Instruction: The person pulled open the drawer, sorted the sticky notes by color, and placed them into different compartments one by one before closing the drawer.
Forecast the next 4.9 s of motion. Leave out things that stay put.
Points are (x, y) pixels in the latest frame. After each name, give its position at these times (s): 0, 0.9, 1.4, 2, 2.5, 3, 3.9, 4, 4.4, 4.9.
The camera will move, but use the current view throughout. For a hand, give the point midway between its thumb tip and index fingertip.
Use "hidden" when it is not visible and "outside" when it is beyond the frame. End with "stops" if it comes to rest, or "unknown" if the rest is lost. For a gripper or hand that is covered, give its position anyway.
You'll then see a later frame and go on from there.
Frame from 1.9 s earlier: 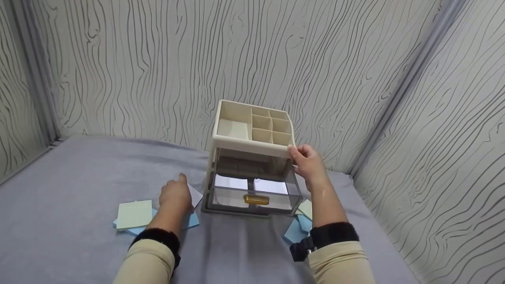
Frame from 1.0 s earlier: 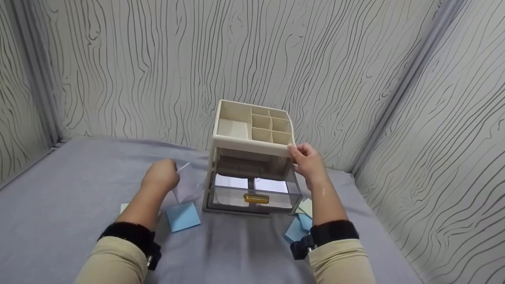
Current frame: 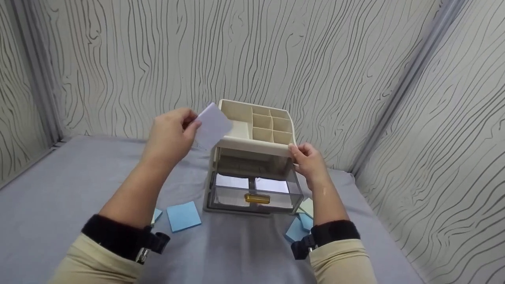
lavender sticky note pad: (213, 126) (239, 174) (243, 180) (248, 181) stops
left hand: (205, 131) (244, 170) (243, 178) (248, 186) (248, 192) (249, 191) (265, 186) (267, 189) (268, 205) (267, 205)

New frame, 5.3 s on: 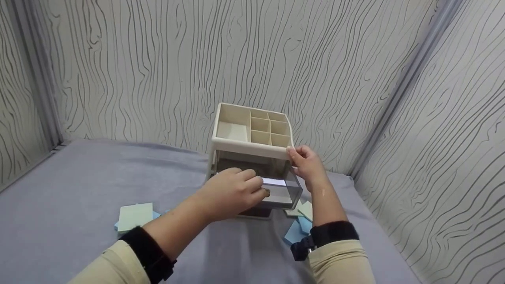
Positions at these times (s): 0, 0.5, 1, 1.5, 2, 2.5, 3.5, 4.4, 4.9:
smoky clear drawer with gold handle: (260, 188) (260, 175) (258, 166) (255, 164) (255, 164) (251, 164) stops
smoky clear drawer with gold handle: hidden (253, 188) (253, 188) (253, 188) (253, 188) (251, 187) (253, 195) (250, 203) (246, 211)
left hand: (266, 199) (264, 186) (259, 175) (258, 168) (258, 173) (252, 191) (253, 201) (253, 216) (254, 228)

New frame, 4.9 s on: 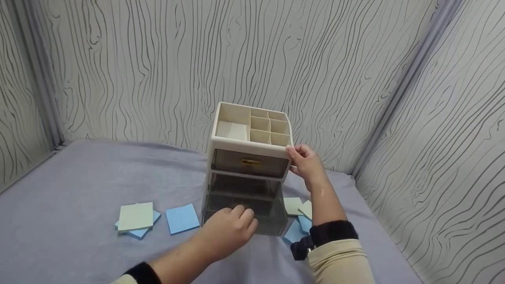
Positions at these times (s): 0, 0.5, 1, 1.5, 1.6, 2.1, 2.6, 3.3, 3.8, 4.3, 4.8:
pale green sticky note pad: (136, 216) (136, 216) (136, 216) (136, 216) (138, 219) (141, 216) (135, 218) (151, 200) (186, 175) (220, 181) (228, 200)
left hand: (253, 227) (252, 231) (212, 204) (160, 217) (157, 219) (152, 221) (143, 215) (159, 196) (189, 172) (228, 177) (240, 195)

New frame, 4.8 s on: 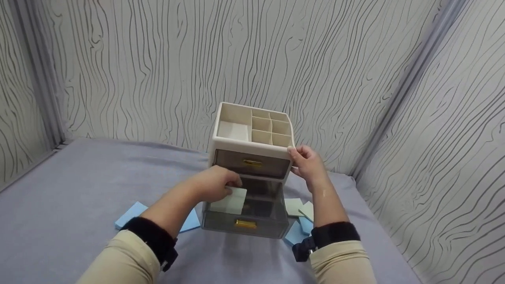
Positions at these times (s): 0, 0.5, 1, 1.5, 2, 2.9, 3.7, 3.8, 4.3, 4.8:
left hand: (241, 196) (235, 203) (234, 206) (234, 209) (251, 182) (226, 144) stops
right hand: (295, 158) (295, 157) (295, 157) (295, 157) (295, 158) (295, 158) (304, 165) (309, 172) (323, 221) (324, 240)

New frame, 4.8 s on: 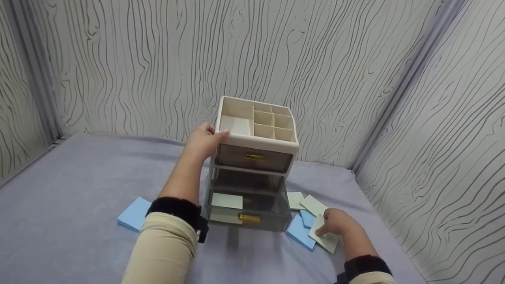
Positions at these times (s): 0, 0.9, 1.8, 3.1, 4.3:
pale green sticky note pad: (324, 234) (327, 223) (281, 178) (229, 198) (228, 200)
right hand: (325, 233) (335, 217) (291, 173) (237, 195) (241, 202)

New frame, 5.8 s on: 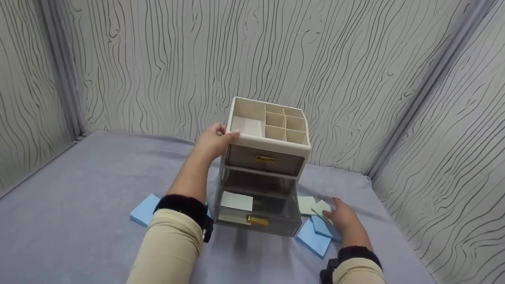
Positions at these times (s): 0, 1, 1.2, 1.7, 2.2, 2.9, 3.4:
pale green sticky note pad: (322, 209) (324, 210) (324, 212) (327, 210) (328, 196) (301, 187) (276, 200)
right hand: (334, 212) (334, 217) (337, 216) (344, 208) (342, 190) (313, 181) (282, 196)

